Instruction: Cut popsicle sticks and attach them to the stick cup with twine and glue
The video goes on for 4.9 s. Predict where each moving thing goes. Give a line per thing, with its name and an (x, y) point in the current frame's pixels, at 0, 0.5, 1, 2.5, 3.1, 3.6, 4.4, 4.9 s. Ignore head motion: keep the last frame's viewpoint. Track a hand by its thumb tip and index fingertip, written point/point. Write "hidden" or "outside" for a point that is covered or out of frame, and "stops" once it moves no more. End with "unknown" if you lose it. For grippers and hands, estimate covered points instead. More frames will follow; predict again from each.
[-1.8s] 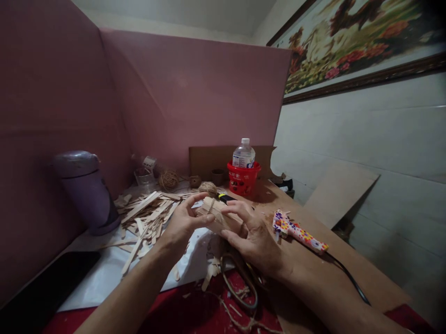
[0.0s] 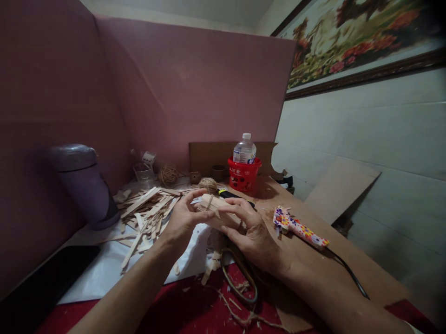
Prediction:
right hand: (227, 227)/(217, 212) (227, 227)/(217, 213) (228, 227)/(217, 213) (228, 225)/(225, 202) stops

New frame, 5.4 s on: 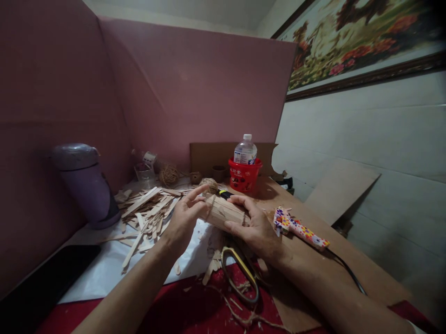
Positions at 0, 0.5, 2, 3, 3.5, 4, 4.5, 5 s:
popsicle stick cup with twine: (224, 212) (224, 212) (223, 211) (223, 211) (193, 193) (161, 180) (175, 191) (179, 194)
left hand: (209, 204)/(211, 188) (196, 194)/(193, 199) (221, 208)/(221, 203) (223, 207)/(222, 203) (193, 189)/(190, 190) (163, 176)/(158, 175) (173, 183)/(171, 183) (177, 186)/(175, 186)
right hand: (229, 223)/(230, 202) (229, 221)/(231, 201) (246, 205)/(245, 210) (245, 209)/(242, 211) (274, 188)/(273, 191) (295, 174)/(291, 174) (215, 234)/(207, 240) (209, 238)/(205, 238)

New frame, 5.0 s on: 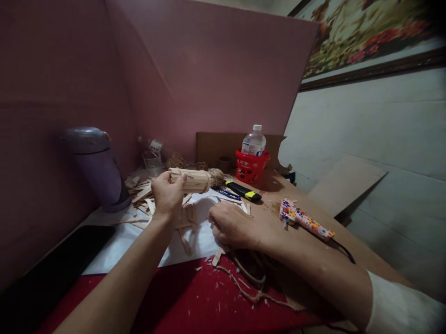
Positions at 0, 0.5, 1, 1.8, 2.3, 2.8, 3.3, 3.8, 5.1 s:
popsicle stick cup with twine: (189, 181) (190, 182) (197, 184) (216, 201) (213, 199) (200, 186) (200, 191) (215, 206) (210, 203)
thin cut popsicle stick piece: hidden hidden (225, 196) (227, 192) (232, 185) (229, 186) (227, 187) (224, 188) (213, 203)
left hand: (187, 173)/(185, 173) (189, 174)/(186, 174) (194, 177)/(192, 177) (216, 188)/(217, 188) (209, 186)/(210, 187) (200, 177)/(195, 179) (200, 181)/(197, 181) (211, 191)/(210, 194) (214, 188)/(215, 192)
right hand: (217, 224)/(213, 223) (218, 228)/(215, 231) (228, 196)/(233, 201) (241, 186)/(245, 191) (244, 176)/(245, 182) (232, 217)/(227, 221) (230, 203)/(228, 208) (231, 190)/(236, 196) (219, 209)/(215, 215)

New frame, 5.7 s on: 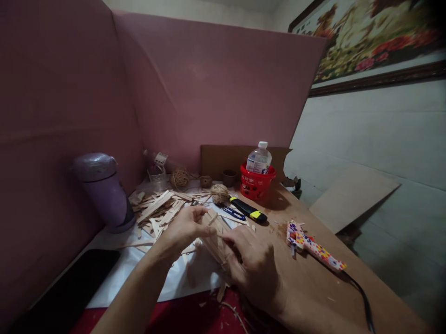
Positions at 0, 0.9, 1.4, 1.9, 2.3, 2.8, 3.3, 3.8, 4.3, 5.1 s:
right hand: (226, 241)/(222, 243) (226, 252)/(215, 234) (227, 250)/(217, 233) (226, 251)/(218, 231) (227, 253)/(217, 233) (226, 253)/(217, 233) (223, 256)/(218, 237) (223, 255)/(217, 234) (223, 255)/(217, 235) (224, 258)/(219, 241)

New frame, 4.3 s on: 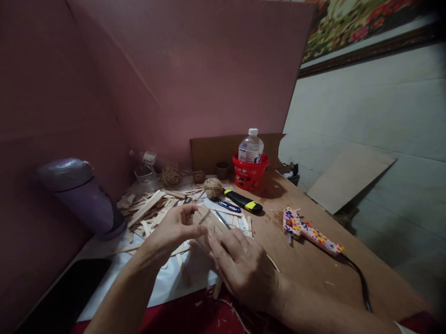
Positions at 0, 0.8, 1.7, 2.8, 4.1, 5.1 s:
popsicle stick cup with twine: (208, 233) (209, 232) (208, 233) (212, 245) (210, 244) (208, 238)
thin cut popsicle stick piece: hidden hidden hidden (226, 219) (219, 227) (224, 220)
left hand: (214, 230)/(209, 214) (213, 227)/(209, 214) (214, 227)/(209, 215) (208, 239)/(209, 221) (204, 237)/(208, 218) (201, 233)/(203, 214)
right hand: (214, 254)/(207, 233) (215, 257)/(209, 240) (217, 254)/(206, 233) (237, 227)/(227, 222) (228, 238)/(219, 236) (234, 228)/(226, 224)

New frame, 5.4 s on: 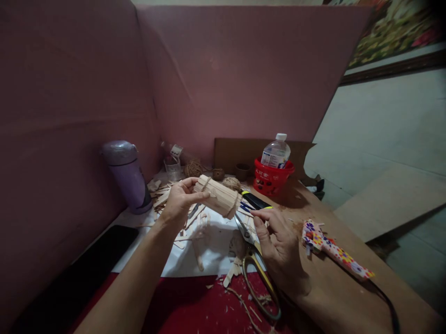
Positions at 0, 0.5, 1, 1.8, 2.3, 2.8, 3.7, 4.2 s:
popsicle stick cup with twine: (218, 197) (199, 190) (214, 202) (221, 208) (217, 208) (213, 209) (208, 197) hidden
thin cut popsicle stick piece: (247, 212) (243, 214) (242, 218) (240, 217) (221, 201) (228, 203) (244, 207) (236, 201)
left hand: (213, 193)/(208, 183) (200, 187)/(192, 181) (209, 197)/(206, 192) (217, 203)/(214, 196) (223, 206)/(216, 198) (223, 203)/(218, 198) (243, 208)/(242, 210) (237, 198)/(235, 202)
right hand: (259, 220)/(251, 217) (252, 223)/(246, 223) (250, 225)/(244, 224) (248, 223)/(242, 221) (223, 206)/(220, 202) (221, 208)/(220, 209) (244, 206)/(248, 209) (268, 274)/(256, 251)

